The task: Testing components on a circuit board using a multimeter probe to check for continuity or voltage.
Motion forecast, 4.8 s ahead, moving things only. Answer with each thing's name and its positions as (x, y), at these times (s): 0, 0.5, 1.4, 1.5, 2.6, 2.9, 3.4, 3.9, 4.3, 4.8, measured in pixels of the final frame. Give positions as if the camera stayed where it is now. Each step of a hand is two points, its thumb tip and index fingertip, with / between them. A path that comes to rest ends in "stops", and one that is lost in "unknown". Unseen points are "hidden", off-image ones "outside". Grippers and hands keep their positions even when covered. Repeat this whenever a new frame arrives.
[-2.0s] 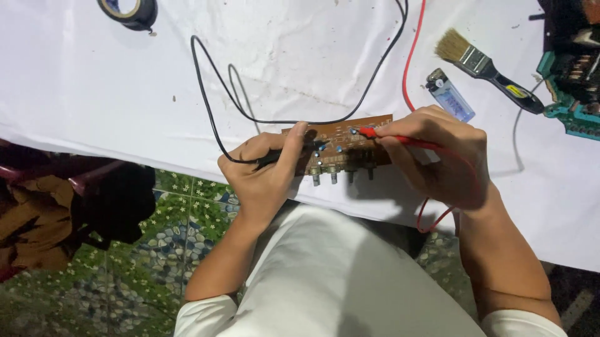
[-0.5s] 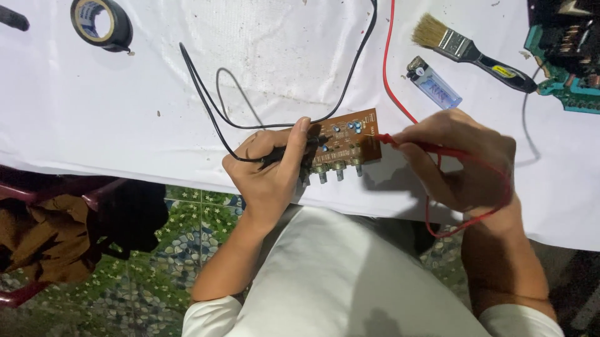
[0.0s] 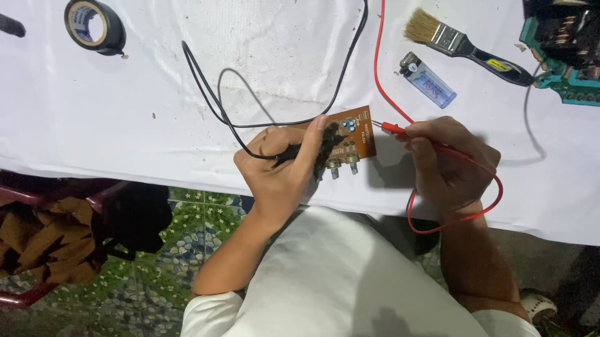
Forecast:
red multimeter probe: (417, 139) (415, 145) (406, 141) (407, 141) (407, 139) (406, 138) (409, 140) (406, 139) stops
black multimeter probe: (300, 150) (323, 128) (316, 119) (316, 119) (317, 119) (317, 119) (315, 118) stops
left hand: (322, 123)/(319, 145) (347, 98)/(336, 126) (340, 91)/(322, 131) (340, 92)/(322, 132) (339, 91)/(319, 130) (341, 90)/(318, 129) (335, 89)/(318, 128) (335, 87)/(316, 128) stops
right hand: (419, 135)/(413, 129) (409, 140)/(404, 135) (398, 134)/(391, 131) (399, 133)/(392, 130) (402, 131)/(396, 130) (399, 134)/(394, 128) (400, 133)/(392, 130) (395, 133)/(390, 130) stops

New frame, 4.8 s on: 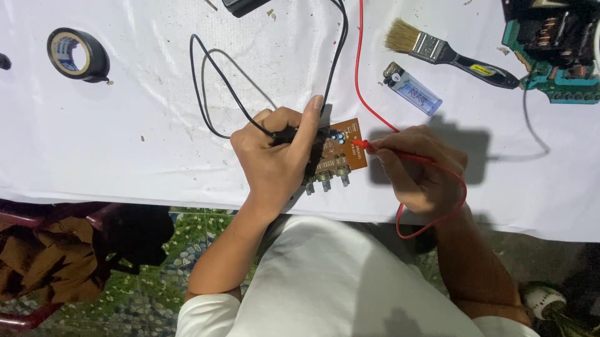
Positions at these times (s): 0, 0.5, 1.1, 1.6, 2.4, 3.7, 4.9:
black multimeter probe: (296, 135) (297, 134) (297, 134) (297, 133) (297, 132) (301, 131) (292, 158)
left hand: (316, 102)/(300, 145) (316, 101)/(300, 144) (316, 101)/(301, 146) (315, 102)/(299, 145) (315, 100)/(302, 143) (322, 101)/(305, 142) (313, 127)/(296, 168)
right hand: (381, 147)/(376, 144) (381, 146)/(375, 145) (386, 144)/(380, 142) (386, 145)/(383, 141) (382, 144)/(376, 145) (387, 143)/(382, 146) (388, 152)/(386, 155)

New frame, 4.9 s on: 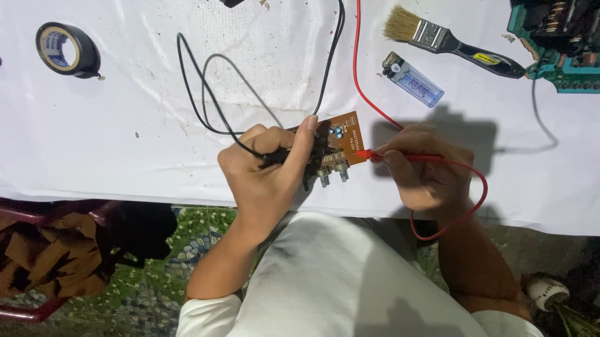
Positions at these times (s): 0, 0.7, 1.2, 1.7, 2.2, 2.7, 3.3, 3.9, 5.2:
red multimeter probe: (397, 156) (393, 157) (392, 158) (391, 158) (391, 159) (392, 159) (417, 144) (387, 159) (383, 159)
black multimeter probe: (288, 154) (299, 162) (300, 163) (300, 164) (300, 163) (301, 164) (286, 168) (283, 171) (291, 170)
left hand: (309, 122)/(293, 164) (318, 132)/(308, 162) (317, 132)/(315, 155) (317, 133)/(319, 146) (316, 132)/(318, 149) (317, 132)/(314, 156) (308, 136)/(299, 169) (304, 143)/(296, 174) (308, 142)/(307, 162)
right hand: (388, 147)/(386, 149) (382, 148)/(381, 152) (380, 152)/(398, 143) (377, 152)/(410, 148) (378, 151)/(393, 150) (378, 155)/(404, 147) (420, 139)/(413, 133) (373, 153)/(375, 150) (370, 155)/(370, 151)

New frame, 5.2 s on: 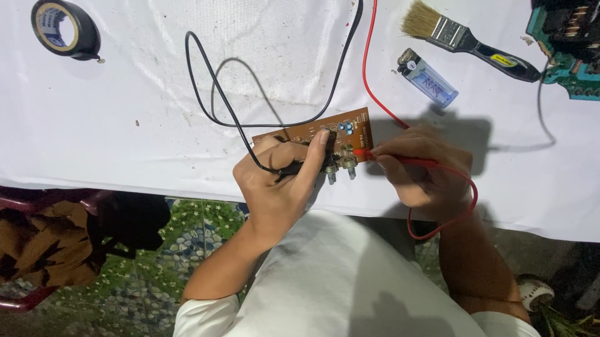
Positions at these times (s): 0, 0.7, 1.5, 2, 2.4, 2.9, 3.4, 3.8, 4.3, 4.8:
red multimeter probe: (395, 158) (395, 158) (386, 162) stops
left hand: (320, 137)/(318, 158) (315, 135)/(307, 167) (317, 138)/(315, 159) (316, 139)/(317, 153) (314, 139)/(317, 155) (315, 139)/(317, 152) (312, 138)/(307, 165) (313, 139)/(316, 151) (313, 140)/(314, 158) (312, 140)/(317, 151)
right hand: (381, 154)/(381, 149) (381, 154)/(382, 150) (374, 156)/(370, 155) (374, 157)/(373, 154) (374, 157)/(373, 154) (375, 157)/(374, 154) (373, 160)/(372, 155) stops

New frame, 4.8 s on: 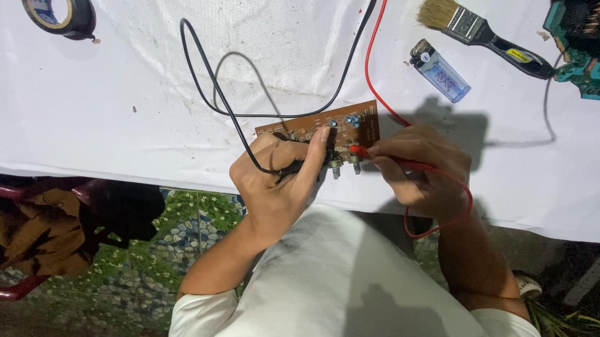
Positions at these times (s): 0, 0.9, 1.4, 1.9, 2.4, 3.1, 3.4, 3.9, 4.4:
left hand: (320, 132)/(325, 144) (328, 132)/(319, 165) (325, 135)/(315, 165) stops

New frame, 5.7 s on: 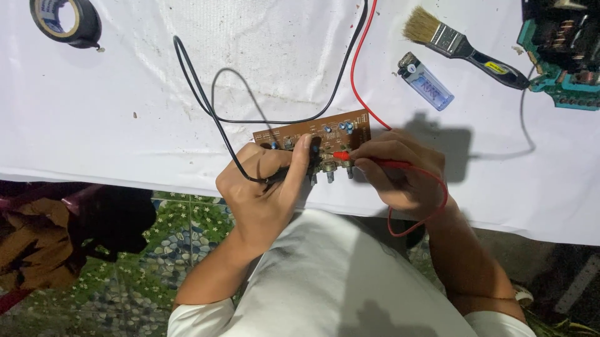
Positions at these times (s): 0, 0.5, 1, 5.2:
black multimeter probe: (287, 173) (288, 169) (291, 165) (274, 172)
left hand: (308, 139)/(302, 167) (310, 135)/(299, 170) (311, 132)/(298, 169) (292, 137)/(286, 175)
right hand: (364, 159)/(365, 148) (363, 161)/(362, 151) (362, 160)/(360, 153) (356, 162)/(375, 156)

